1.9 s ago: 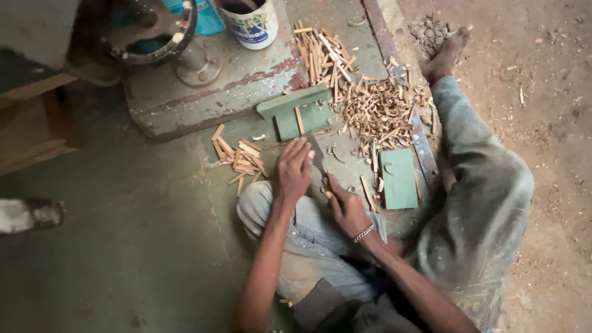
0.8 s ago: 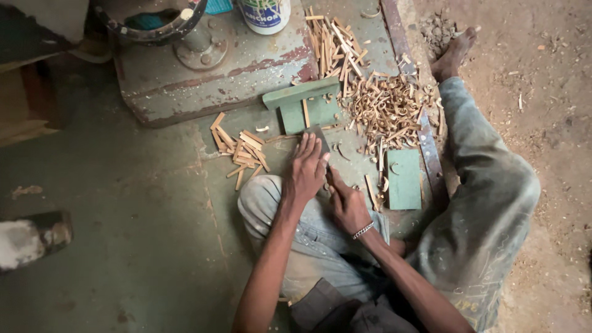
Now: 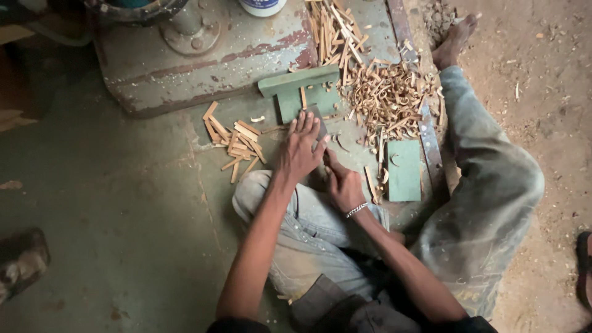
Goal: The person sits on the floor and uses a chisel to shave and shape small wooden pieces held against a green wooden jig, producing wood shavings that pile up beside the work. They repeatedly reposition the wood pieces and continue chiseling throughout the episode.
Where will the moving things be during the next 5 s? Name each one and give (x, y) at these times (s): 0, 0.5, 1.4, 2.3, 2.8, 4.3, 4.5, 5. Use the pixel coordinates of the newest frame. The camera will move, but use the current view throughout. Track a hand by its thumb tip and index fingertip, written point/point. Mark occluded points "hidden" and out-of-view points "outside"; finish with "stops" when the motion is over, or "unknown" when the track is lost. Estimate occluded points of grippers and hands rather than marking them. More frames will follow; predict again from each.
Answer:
chisel with yellow-orange handle: (326, 151) (322, 142) (339, 143) (324, 156) (324, 148) (343, 148) (336, 153) (337, 153)
left hand: (326, 138)/(315, 118) (325, 122)/(315, 102) (306, 95)/(298, 94) (325, 147)/(314, 130) (325, 138)/(314, 120) (267, 35)/(260, 36) (244, 111)/(242, 106) (264, 140)/(264, 134)
right hand: (330, 171)/(329, 149) (322, 153)/(321, 129) (338, 157)/(341, 134) (327, 172)/(329, 154) (326, 162)/(327, 146) (345, 167)/(344, 145) (349, 164)/(338, 148) (353, 164)/(336, 149)

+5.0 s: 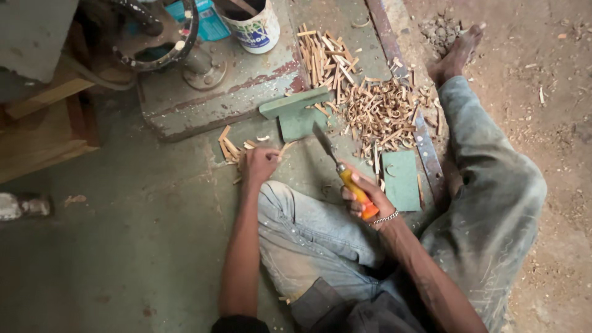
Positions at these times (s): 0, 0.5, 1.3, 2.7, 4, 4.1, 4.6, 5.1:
chisel with yellow-orange handle: (339, 166) (343, 165) (351, 159) (354, 161) (360, 161) (357, 165) (351, 169) (334, 173)
small wooden stick: (285, 148) (292, 162) (304, 164) stops
small wooden stick: hidden hidden (258, 149) (299, 118) (302, 116) (306, 117) stops
left hand: (278, 158)/(278, 153) (290, 170)/(291, 163) (263, 147)/(259, 136) (302, 120)/(300, 119) (312, 116)/(304, 111) (314, 116)/(307, 112) (304, 116)/(300, 119) (316, 146)/(314, 137)
right hand: (354, 176)/(340, 163) (355, 173)/(343, 159) (361, 170)/(349, 153) (358, 172)/(353, 154) (357, 178)/(363, 150) (354, 182)/(360, 154) (357, 189)/(359, 165) (340, 191)/(342, 170)

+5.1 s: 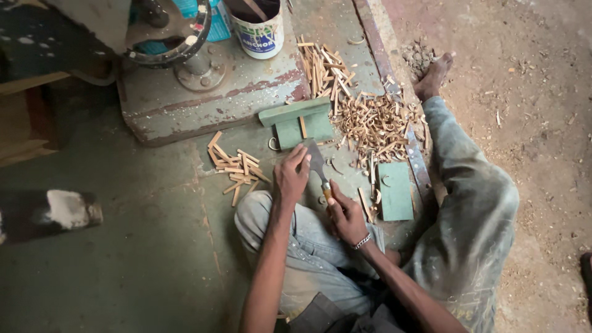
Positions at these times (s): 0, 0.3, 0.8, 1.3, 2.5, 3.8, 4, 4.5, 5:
chisel with yellow-orange handle: (325, 184) (326, 181) (326, 180) (324, 174) (337, 159) (326, 173) (325, 167) (340, 161) (342, 168)
left hand: (307, 156)/(305, 147) (314, 161)/(310, 151) (318, 166)/(309, 152) (314, 154)/(310, 143) (295, 118)/(295, 114) (328, 163)/(319, 147) (327, 153)/(318, 138) (293, 129)/(302, 120) (303, 121)/(302, 123)
right hand: (331, 201)/(331, 181) (331, 200)/(332, 180) (330, 197)/(332, 178) (327, 187)/(328, 169) (341, 171)/(341, 152) (329, 185)/(330, 168) (325, 175)/(327, 158) (345, 173)/(343, 155) (348, 184)/(347, 166)

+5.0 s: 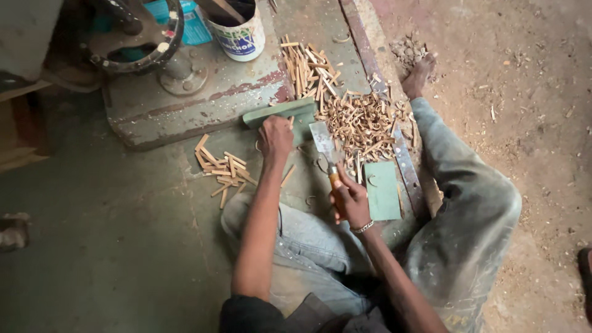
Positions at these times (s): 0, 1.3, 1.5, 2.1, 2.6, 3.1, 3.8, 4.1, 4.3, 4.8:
chisel with yellow-orange handle: (332, 167) (314, 165) (314, 165) (315, 179) (317, 171) (310, 161) (343, 168) (339, 171) (339, 172) (318, 181)
left hand: (292, 121)/(291, 123) (313, 155)/(304, 139) (307, 155)/(303, 137) (312, 167)/(305, 150) (317, 161)/(307, 143) (314, 140)/(306, 121) (292, 122)/(290, 124) (289, 123)/(287, 124) (286, 121)/(285, 120) (307, 168)/(303, 155)
right hand: (337, 184)/(337, 166) (315, 177)/(317, 160) (320, 180)/(319, 164) (320, 196)/(323, 178) (321, 187)/(324, 171) (307, 166)/(310, 148) (347, 183)/(349, 165) (342, 186)/(344, 167) (340, 187)/(342, 168) (322, 198)/(325, 178)

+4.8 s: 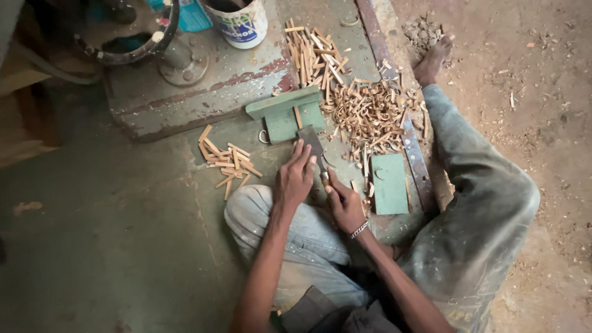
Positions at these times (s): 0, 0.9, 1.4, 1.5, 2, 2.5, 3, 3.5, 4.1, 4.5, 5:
chisel with yellow-orange handle: (324, 173) (328, 168) (317, 152) (315, 152) (358, 164) (345, 164) (352, 158) (349, 156) (351, 156) (356, 158) (359, 157)
small wooden stick: (298, 117) (298, 117) (298, 117) (298, 117) (297, 112) (305, 135) (318, 174) (318, 203) (311, 190) (315, 110) hidden
left hand: (313, 159)/(309, 146) (328, 158)/(313, 142) (319, 134)/(307, 121) (316, 134)/(305, 121) (303, 112)/(296, 106) (305, 134)/(302, 119) (304, 159)/(305, 150) (295, 176)/(302, 169) (285, 177)/(288, 167) (298, 116)/(294, 110) (291, 60)/(286, 56)
right hand: (328, 190)/(331, 169) (333, 183)/(334, 164) (315, 157)/(319, 137) (310, 157)/(315, 137) (359, 179)/(363, 160) (346, 180)/(350, 160) (355, 172)/(357, 153) (352, 170)/(353, 150) (353, 169)/(354, 150) (358, 170)/(361, 152) (361, 171)/(365, 153)

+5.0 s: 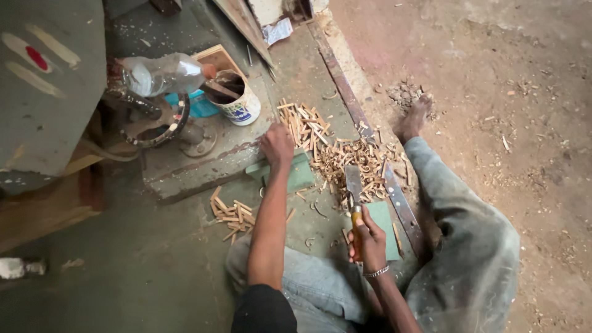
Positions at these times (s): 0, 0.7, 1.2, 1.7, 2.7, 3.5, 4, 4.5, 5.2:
chisel with yellow-orange handle: (355, 208) (347, 198) (349, 199) (352, 199) (350, 203) (352, 209) (317, 217) stops
small wooden stick: hidden hidden hidden hidden (299, 215) (289, 175) stops
left hand: (289, 130)/(284, 127) (244, 211)/(246, 207) (259, 215)/(255, 211) (288, 218)/(288, 217) (300, 217)/(297, 215) (294, 170)/(291, 172) (307, 210)/(305, 197) (318, 200)/(306, 185) (318, 208)/(311, 194)
right hand: (358, 221)/(362, 204) (350, 212)/(351, 193) (352, 212)/(354, 194) (355, 212)/(357, 194) (354, 217)/(356, 198) (355, 224)/(358, 206) (324, 235)/(324, 217) (320, 222)/(320, 204) (325, 230)/(325, 212)

